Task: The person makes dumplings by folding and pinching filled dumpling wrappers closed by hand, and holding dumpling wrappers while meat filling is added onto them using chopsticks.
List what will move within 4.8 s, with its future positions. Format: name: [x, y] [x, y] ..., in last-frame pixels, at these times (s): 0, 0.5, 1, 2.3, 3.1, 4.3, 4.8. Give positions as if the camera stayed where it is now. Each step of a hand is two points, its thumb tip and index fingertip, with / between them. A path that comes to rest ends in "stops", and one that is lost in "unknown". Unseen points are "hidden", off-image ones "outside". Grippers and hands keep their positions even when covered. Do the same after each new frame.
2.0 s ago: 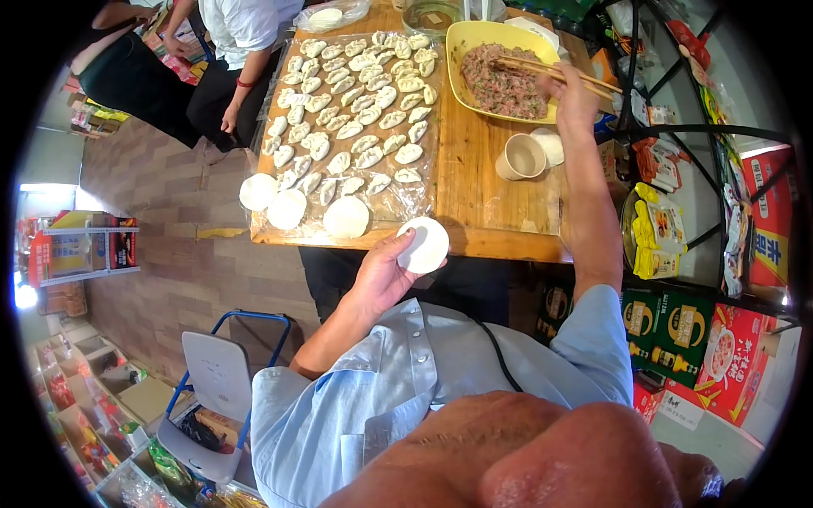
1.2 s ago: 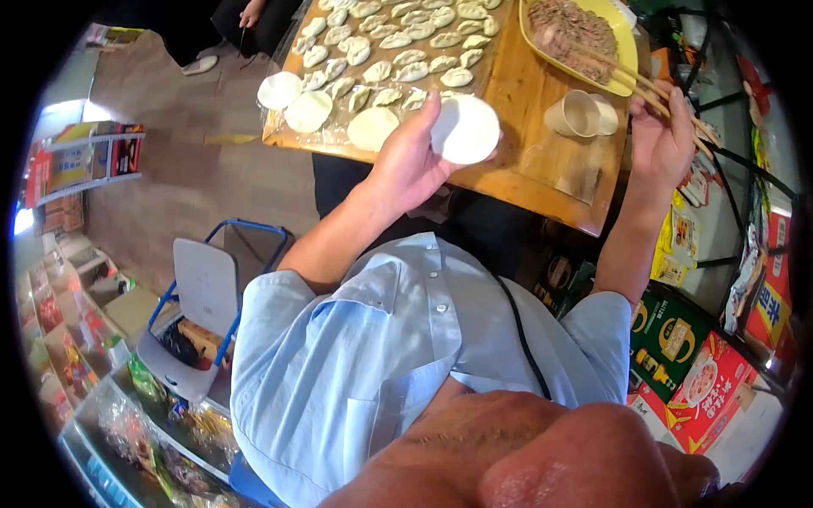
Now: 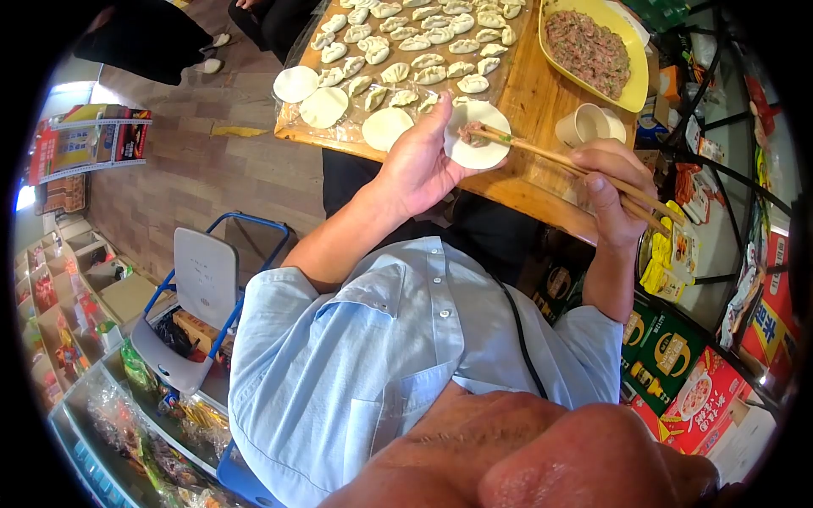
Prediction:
pair of wooden chopsticks: [578, 168] [583, 159] [570, 156] [575, 150] [656, 88] [652, 77] [648, 73]
right hand: [587, 177]/[580, 155] [616, 172]/[600, 148] [594, 146]/[575, 139] [618, 144]/[595, 135] [666, 81]/[661, 78] [655, 66]/[651, 63] [654, 65]/[649, 62]

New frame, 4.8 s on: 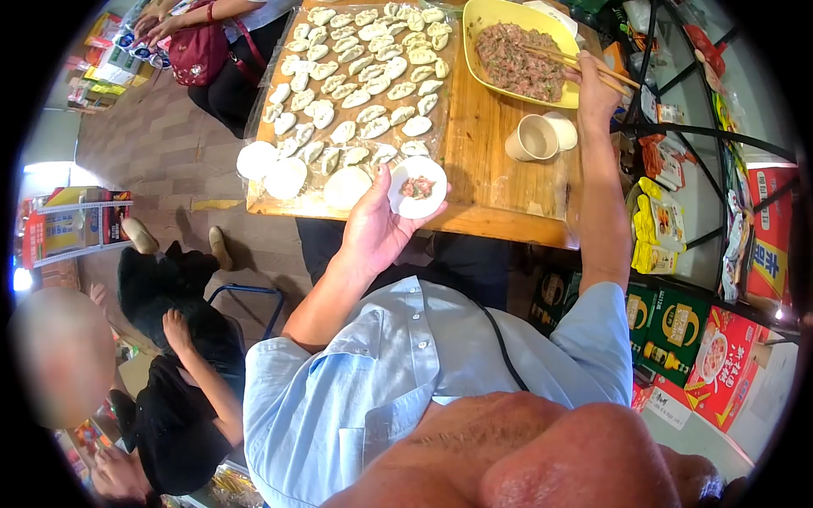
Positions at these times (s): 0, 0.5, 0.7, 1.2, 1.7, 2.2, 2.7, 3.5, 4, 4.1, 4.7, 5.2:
pair of wooden chopsticks: [581, 65] [584, 67] [580, 65] [584, 66] [595, 105] [526, 161] [520, 164] [516, 164] [508, 166] [507, 167] [523, 162] [604, 101]
right hand: [584, 54]/[579, 53] [589, 56]/[585, 55] [584, 55]/[581, 54] [594, 56]/[587, 55] [641, 115]/[616, 104] [560, 143]/[536, 142] [547, 140]/[524, 142] [558, 143]/[529, 147] [540, 141]/[518, 146] [536, 142]/[515, 148] [556, 145]/[532, 147] [610, 89]/[603, 88]

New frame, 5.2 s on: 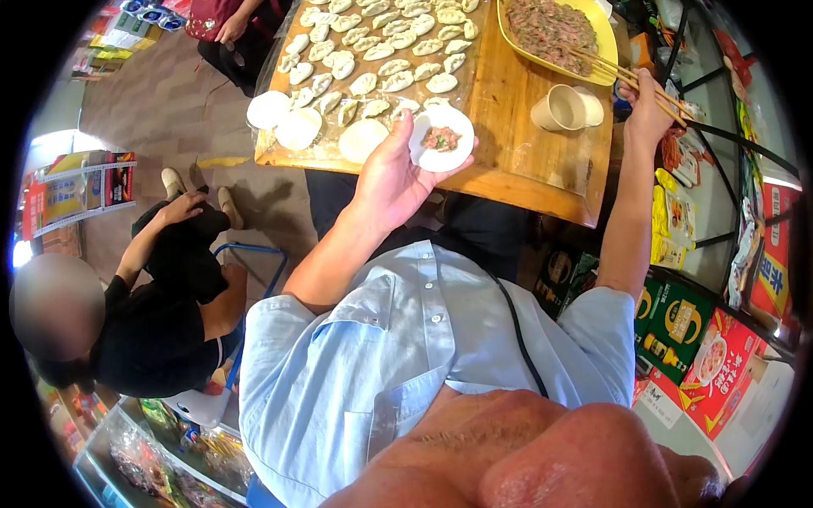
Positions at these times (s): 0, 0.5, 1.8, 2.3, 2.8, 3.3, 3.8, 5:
round white dumpling wrapper: [440, 137] [442, 141] [453, 149] [453, 145] [449, 144] [443, 143] [441, 140] [448, 144]
pair of wooden chopsticks: [635, 83] [625, 78] [618, 82] stops
right hand: [643, 71]/[635, 70] [618, 64]/[615, 67] [545, 126]/[564, 105] [459, 175]/[479, 123] [426, 184]/[441, 132] [421, 201]/[428, 159] [432, 206]/[438, 173] [544, 128]/[565, 107]

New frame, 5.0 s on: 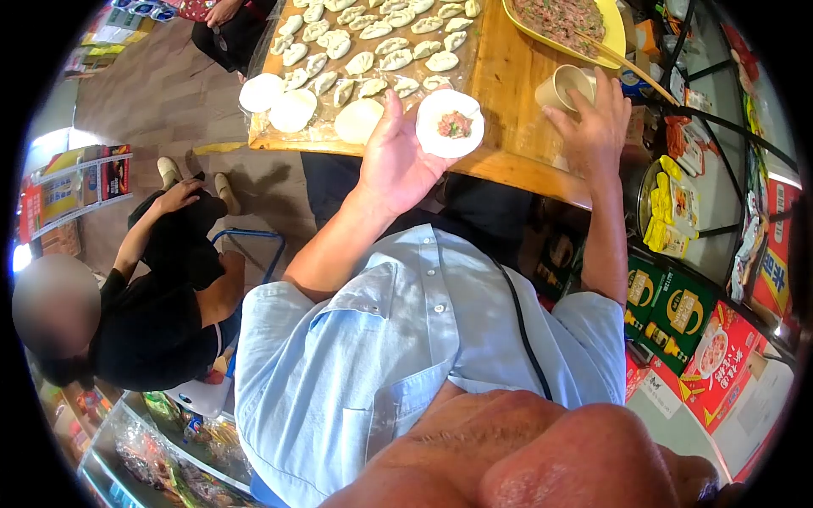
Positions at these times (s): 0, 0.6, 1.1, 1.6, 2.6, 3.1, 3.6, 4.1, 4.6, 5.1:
right hand: [550, 109]/[573, 88] [554, 105]/[572, 87] [525, 112]/[547, 73] [461, 150]/[459, 102] [476, 153]/[481, 108] [476, 153]/[485, 109] [475, 156]/[483, 111] [476, 160]/[483, 118] [472, 173]/[481, 128] [479, 177]/[488, 132]

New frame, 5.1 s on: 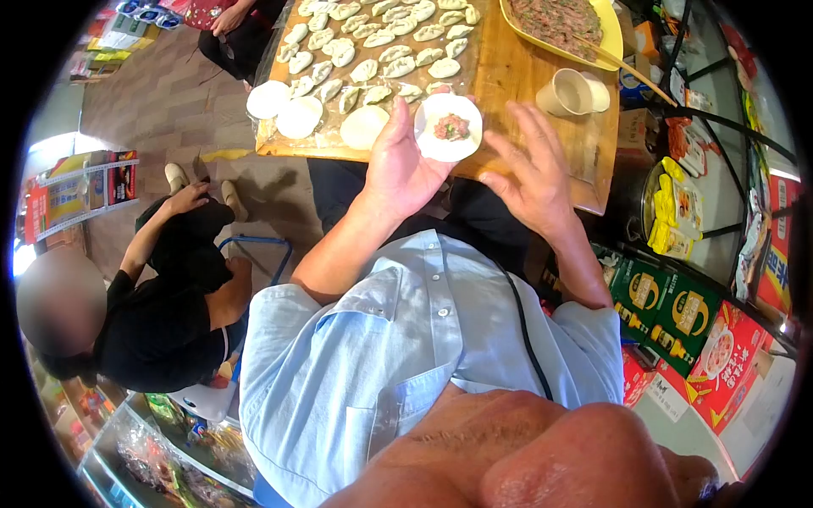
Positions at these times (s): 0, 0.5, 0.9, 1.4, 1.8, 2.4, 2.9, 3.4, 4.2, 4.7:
left hand: [391, 97]/[447, 91] [395, 96]/[452, 91] [395, 96]/[451, 90] [394, 91]/[453, 85] [394, 93]/[452, 87] [392, 92]/[448, 84] [394, 97]/[453, 90] [391, 99]/[451, 90] [410, 95]/[466, 96] [412, 94]/[469, 95]
right hand: [481, 179]/[489, 135] [550, 115]/[571, 92] [555, 110]/[575, 94] [526, 147]/[539, 118] unknown

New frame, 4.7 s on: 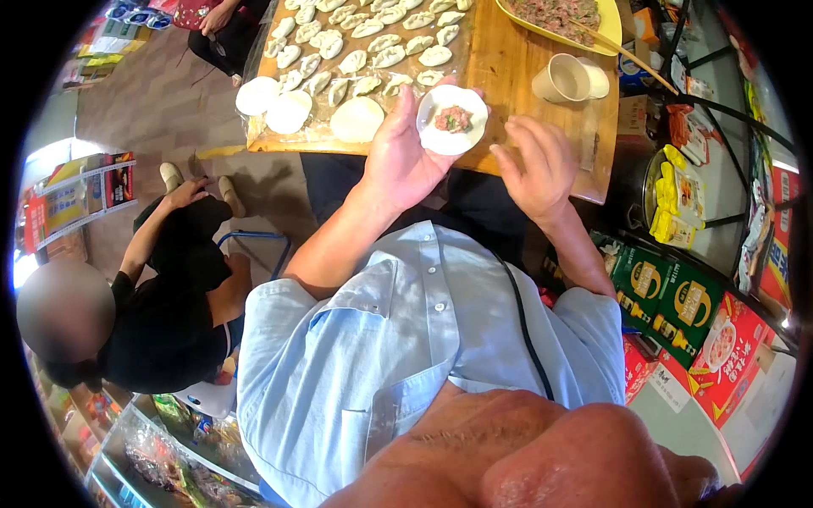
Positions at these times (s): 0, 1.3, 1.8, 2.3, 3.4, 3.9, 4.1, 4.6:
round white dumpling wrapper: [451, 119] [455, 127] [459, 132] [460, 134] [458, 141] [452, 145] stops
left hand: [398, 84]/[458, 83] [410, 90]/[462, 88] [418, 96]/[466, 94] [424, 100]/[470, 102] [441, 134]/[475, 127] [470, 162]/[476, 128] [467, 155]/[475, 125] [466, 148]/[475, 121]
right hand: [504, 143]/[509, 120] [482, 151]/[485, 129] [484, 156]/[479, 143] [487, 164]/[475, 149] [480, 145]/[480, 120] [474, 141]/[476, 115] stops

